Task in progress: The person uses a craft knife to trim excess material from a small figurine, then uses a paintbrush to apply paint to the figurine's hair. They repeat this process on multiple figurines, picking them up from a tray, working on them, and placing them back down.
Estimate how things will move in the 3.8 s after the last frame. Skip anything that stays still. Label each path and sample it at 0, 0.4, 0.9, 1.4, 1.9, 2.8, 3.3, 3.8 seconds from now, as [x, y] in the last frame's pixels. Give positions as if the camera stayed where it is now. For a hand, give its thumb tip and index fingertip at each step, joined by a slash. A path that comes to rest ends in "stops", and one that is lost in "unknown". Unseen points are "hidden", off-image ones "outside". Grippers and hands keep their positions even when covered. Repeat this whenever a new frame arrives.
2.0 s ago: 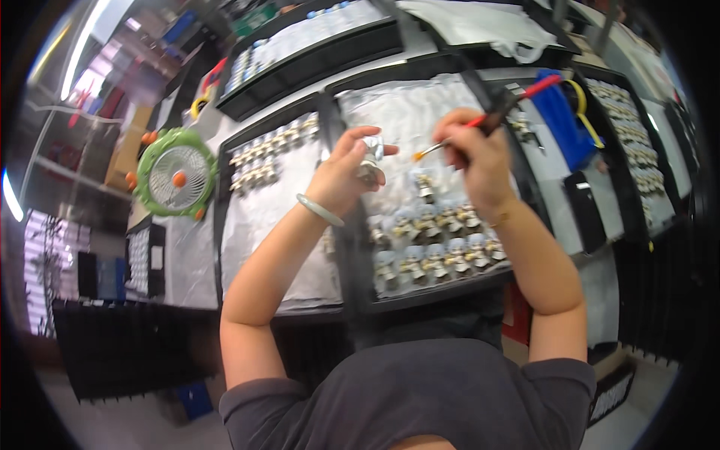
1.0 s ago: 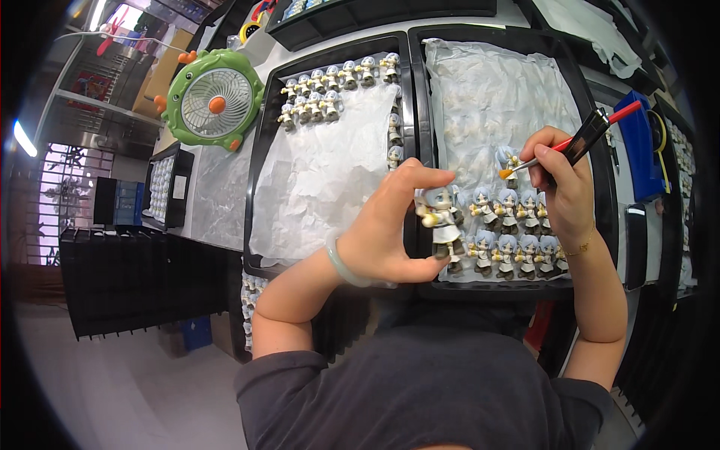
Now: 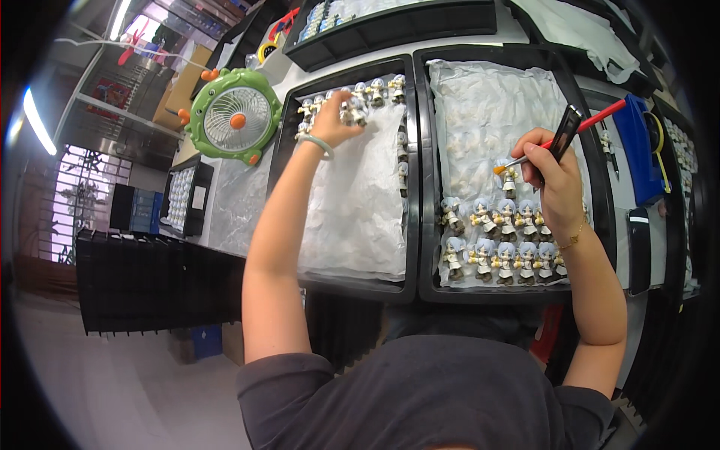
red paintbrush: [560, 136] [579, 131] [576, 127] [579, 125] [568, 136] [560, 143] stops
black craft knife: [564, 135] [585, 125] [576, 120] [578, 119] [571, 136] [568, 142] [561, 134] [561, 137]
blue-haired figurine: [353, 109] [379, 99] [360, 122] stops
blue-haired figurine: [507, 178] [507, 178] [507, 178] [506, 158] [423, 192] [444, 224] [353, 116] [410, 164]
left hand: [361, 129]/[350, 96] [387, 117]/[388, 91] [500, 157]/[489, 147] [498, 155]/[495, 150] [415, 236]/[428, 153] [437, 253]/[436, 197] [374, 139]/[351, 98] [397, 172]/[400, 120]
right hand: [529, 146]/[517, 156] [544, 129]/[531, 138] [542, 128]/[529, 136] [545, 125]/[532, 132] [536, 140]/[523, 151] [529, 149]/[517, 159] stops

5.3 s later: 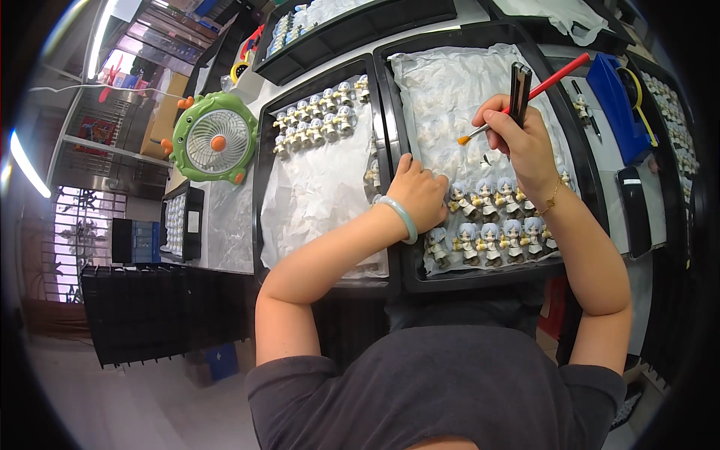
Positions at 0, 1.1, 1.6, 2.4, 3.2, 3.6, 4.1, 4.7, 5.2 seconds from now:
red paintbrush: [524, 98] [523, 104] [524, 148] [529, 137] [521, 138] [514, 134] [500, 154] [509, 142] [513, 114]
black craft knife: [519, 97] [523, 103] [550, 163] [516, 152] [505, 153] [523, 140] [519, 181] [517, 170] [510, 125]
blue-haired figurine: [436, 200] [401, 205] [405, 199] [399, 197] [403, 209] [396, 207] [403, 213] [343, 156] [359, 107]
left hand: [439, 205]/[432, 191] [403, 249]/[409, 173] [400, 237]/[418, 175] [425, 226]/[400, 165] [430, 233]/[408, 173] [433, 240]/[399, 172] [429, 246]/[402, 178] [387, 183]/[342, 135] [373, 125]/[356, 94]
right hand: [487, 114]/[479, 126] [489, 118]/[481, 131] [480, 164]/[468, 162] [481, 144]/[476, 148] [475, 149]/[472, 156] [481, 143]/[473, 146] [464, 183]/[461, 194] [467, 157]/[467, 165] [476, 123]/[472, 142]

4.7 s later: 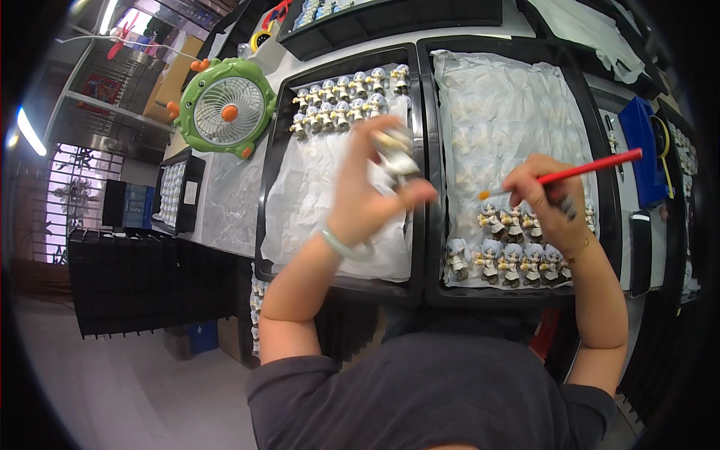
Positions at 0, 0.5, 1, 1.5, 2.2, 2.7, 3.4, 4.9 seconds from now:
red paintbrush: [560, 174] [563, 145] [570, 141] [576, 134] [572, 144] [569, 147] [565, 150] [566, 143]
black craft knife: [562, 204] [558, 155] [565, 149] [577, 132] [579, 148] [579, 152] [577, 153] [569, 148]
blue-haired figurine: [395, 155] [393, 98] [395, 100] hidden hidden hidden hidden hidden
blue-haired figurine: [491, 220] [491, 220] [491, 220] [488, 214] [444, 216] [448, 239] [447, 243] [297, 152]
left hand: [432, 191]/[388, 128] [403, 118]/[390, 83] [399, 113]/[390, 82] [483, 199]/[472, 186] [443, 273]/[448, 164] [449, 282]/[469, 211] [455, 270]/[439, 222] [296, 142]/[300, 110]
right hand: [518, 180]/[514, 187] [528, 145]/[517, 162] [536, 139]/[523, 155] [545, 129]/[530, 145] [543, 137]/[530, 157] [541, 141]/[526, 159] [537, 144]/[525, 161] [535, 140]/[526, 158]

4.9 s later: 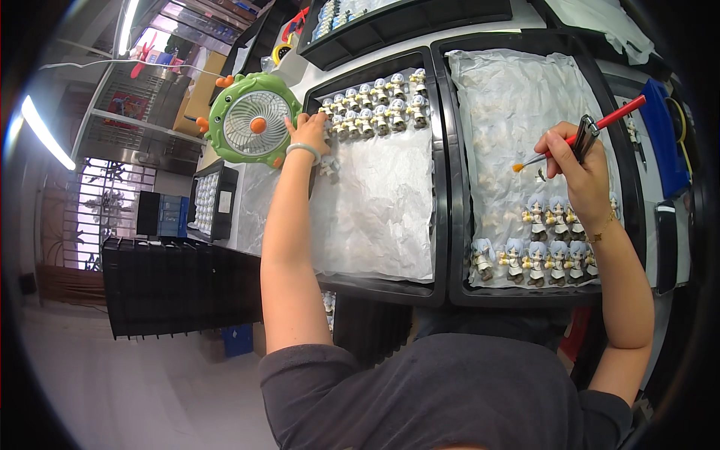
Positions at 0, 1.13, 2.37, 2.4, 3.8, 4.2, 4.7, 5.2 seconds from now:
red paintbrush: [581, 134] [588, 129] [594, 138] [592, 136] [583, 142] [581, 143] [587, 138] [584, 134]
black craft knife: [584, 138] [589, 132] [600, 143] [598, 141] [595, 145] [594, 146] [600, 141] [588, 136]
blue-haired figurine: [536, 217] [536, 217] [461, 226] [460, 226] [472, 244] [469, 244] [444, 185] [334, 155]
left hand: [324, 150]/[326, 119] [316, 174]/[316, 137] [459, 271]/[464, 176] [459, 273]/[463, 181] [467, 273]/[480, 208] [473, 274]/[464, 220] [449, 216]/[438, 160] [333, 172]/[335, 140]

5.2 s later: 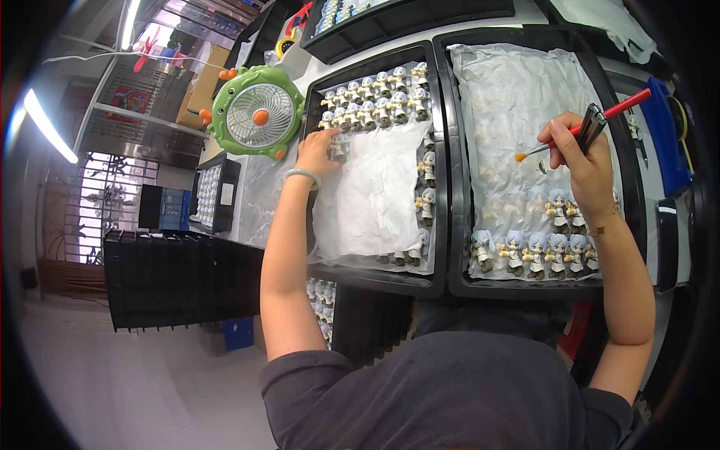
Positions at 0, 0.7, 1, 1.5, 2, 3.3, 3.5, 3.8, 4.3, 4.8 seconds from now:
red paintbrush: [584, 126] [602, 109] [603, 106] [587, 121] [582, 125] [586, 121] [585, 122] [595, 113] [602, 97] [606, 129]
black craft knife: [588, 128] [604, 106] [602, 103] [589, 124] [588, 127] [592, 122] [589, 125] [602, 111] [606, 90] [617, 130]
blue-haired figurine: [558, 209] [560, 213] [547, 197] [448, 202] [444, 223] [346, 134] [353, 141] stops
blue-haired figurine: [576, 211] [576, 211] [576, 211] [576, 211] [576, 211] [576, 211] [576, 211] [576, 211] [577, 214] [466, 180]
left hand: [336, 164]/[338, 132] [552, 202]/[553, 179] [544, 191]/[541, 171] [435, 251]/[448, 148] [432, 275]/[456, 181] [356, 149]/[345, 116] [355, 160]/[356, 130] [345, 159]/[354, 132] [579, 213]/[575, 189] [453, 188]/[471, 141]
right hand: [553, 123]/[545, 143] [573, 102]/[559, 116] [572, 102]/[559, 116] [555, 120]/[546, 136] [554, 120]/[546, 140] [557, 117]/[549, 136] [556, 118]/[546, 137] [569, 107]/[556, 122] [579, 90]/[562, 101] [576, 120]/[559, 138]

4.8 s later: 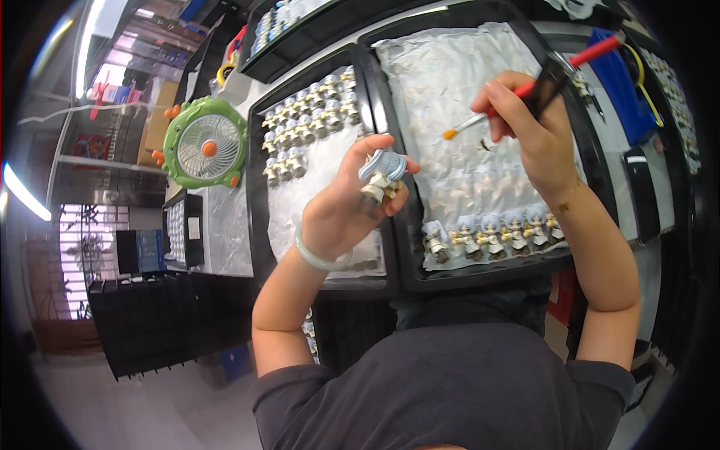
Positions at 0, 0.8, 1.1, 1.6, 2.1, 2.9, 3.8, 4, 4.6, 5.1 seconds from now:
red paintbrush: [533, 88] [511, 100] [511, 103] [514, 95] [514, 92] [559, 44] [530, 88] [522, 94] [516, 99] hidden
black craft knife: [547, 85] [528, 100] [528, 103] [529, 95] [523, 95] [575, 37] [552, 87] [543, 94] [537, 96] hidden
blue-haired figurine: [381, 180] [392, 227] [400, 227] [310, 243] [304, 150] [305, 159] stops
blue-haired figurine: hidden hidden hidden hidden hidden [555, 177] [363, 185] [367, 204] [384, 224] [391, 216]
left hand: [370, 191]/[387, 137] [404, 253]/[393, 189] [414, 257]/[393, 203] [266, 303]/[337, 208] [312, 166]/[302, 134] [542, 170]/[541, 158] [368, 231]/[355, 146] [388, 243]/[354, 158] [392, 250]/[380, 194] [404, 241]/[383, 175]
right hand: [493, 87]/[481, 111] [479, 102]/[473, 127] [477, 105]/[472, 127] [480, 98]/[475, 122] [480, 95]/[475, 119] [537, 34]/[518, 47] [498, 86]/[483, 113] [488, 94]/[481, 120] [485, 99]/[478, 124] unknown

